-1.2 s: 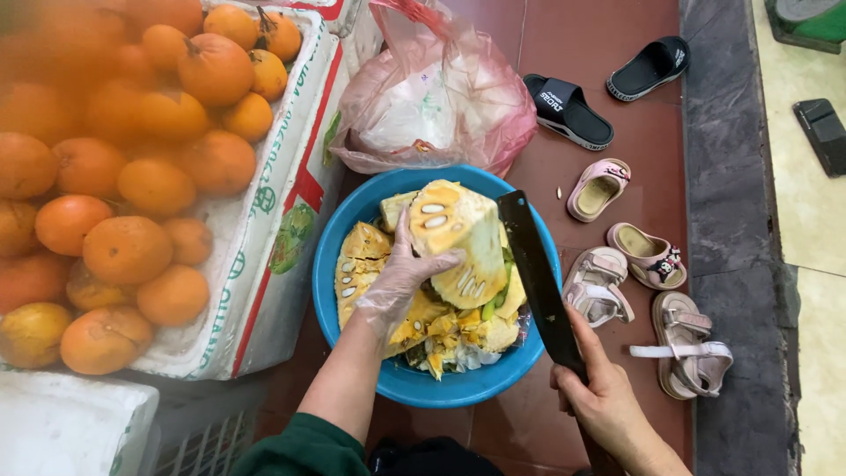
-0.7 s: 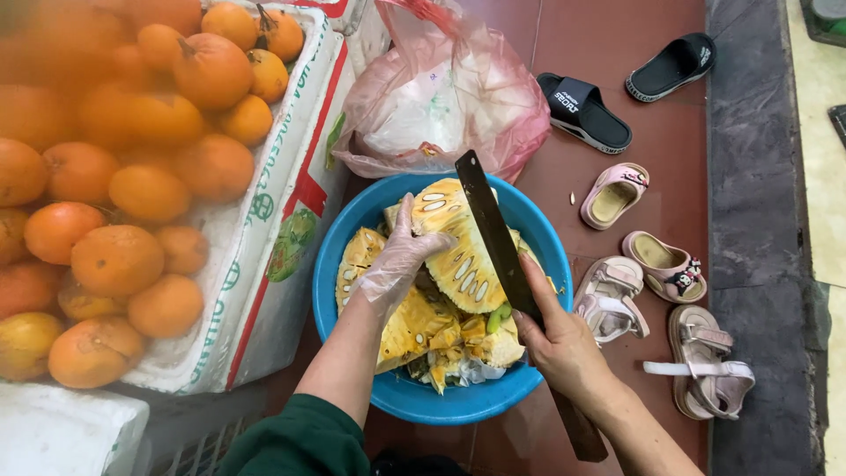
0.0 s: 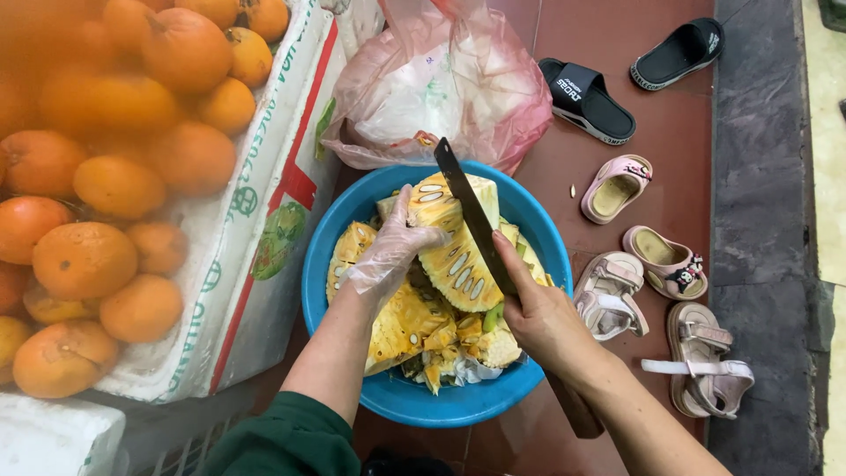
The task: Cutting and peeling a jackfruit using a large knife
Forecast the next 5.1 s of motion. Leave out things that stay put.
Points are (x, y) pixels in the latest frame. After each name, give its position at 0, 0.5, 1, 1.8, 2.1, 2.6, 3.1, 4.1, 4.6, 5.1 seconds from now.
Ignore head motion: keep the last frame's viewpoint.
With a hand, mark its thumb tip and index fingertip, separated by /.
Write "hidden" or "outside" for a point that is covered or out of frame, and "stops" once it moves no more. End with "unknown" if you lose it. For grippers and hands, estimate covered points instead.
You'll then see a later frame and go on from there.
large knife with wooden handle: (509, 286) (512, 284) (524, 294) (517, 325) (524, 328) (534, 341) (527, 347) (544, 341) (538, 339) (550, 340)
jackfruit wedge with white core: (457, 241) (469, 241) (482, 242) (479, 243) (482, 245) (483, 245) (485, 245) (472, 239) (472, 237) (465, 240)
left hand: (458, 227)/(418, 179) (472, 224)/(437, 178) (486, 214)/(447, 173) (485, 199)/(464, 180) (482, 199)/(466, 180) (486, 198)/(468, 180) (486, 193)/(465, 178) (469, 197)/(461, 180) (466, 200)/(460, 182) (458, 200)/(454, 178)
right hand: (511, 303)/(495, 233) (513, 300)/(497, 229) (519, 316)/(514, 243) (520, 340)/(514, 267) (529, 344)/(518, 267) (543, 365)/(525, 291) (537, 367)/(523, 292) (571, 375)/(528, 306) (562, 378)/(521, 306) (585, 375)/(531, 312)

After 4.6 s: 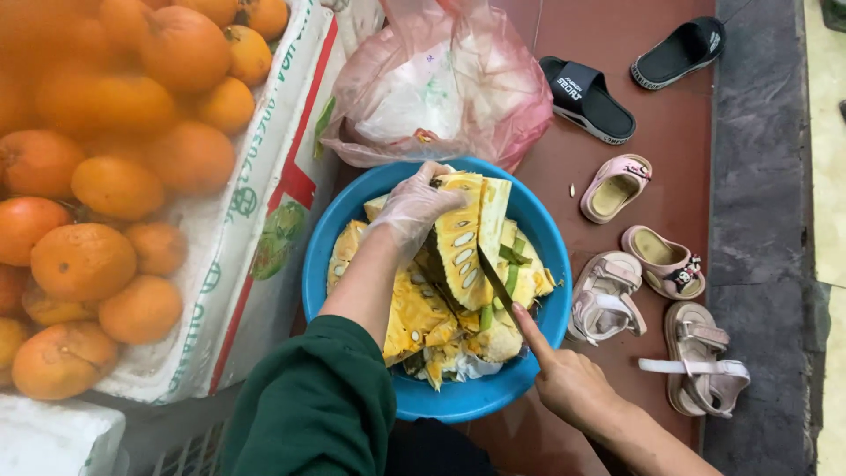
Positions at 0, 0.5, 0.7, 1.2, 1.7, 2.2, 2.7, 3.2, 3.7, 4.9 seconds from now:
large knife with wooden handle: (533, 341) (545, 342) (542, 340) (552, 351) (542, 339) (606, 366) (526, 354) (555, 260) (564, 364) (534, 343)
jackfruit wedge with white core: (468, 239) (461, 242) (458, 242) (455, 243) (451, 242) (450, 240) (439, 242) (447, 198) (454, 297) (456, 267)
left hand: (462, 203)/(456, 185) (454, 202)/(450, 181) (454, 203)/(450, 182) (446, 207)/(444, 184) (443, 204)/(440, 183) (437, 202)/(434, 177) (421, 202)/(416, 177) (415, 223)/(373, 180) (435, 232)/(427, 238) (431, 187)/(401, 183)
right hand: (557, 380)/(516, 308) (579, 377)/(526, 314) (586, 371)/(528, 314) (595, 381)/(534, 328) (587, 376)/(532, 327) (638, 405)/(591, 332) (531, 384)/(523, 289) (546, 282)/(521, 204) (556, 381)/(577, 302) (538, 372)/(524, 297)

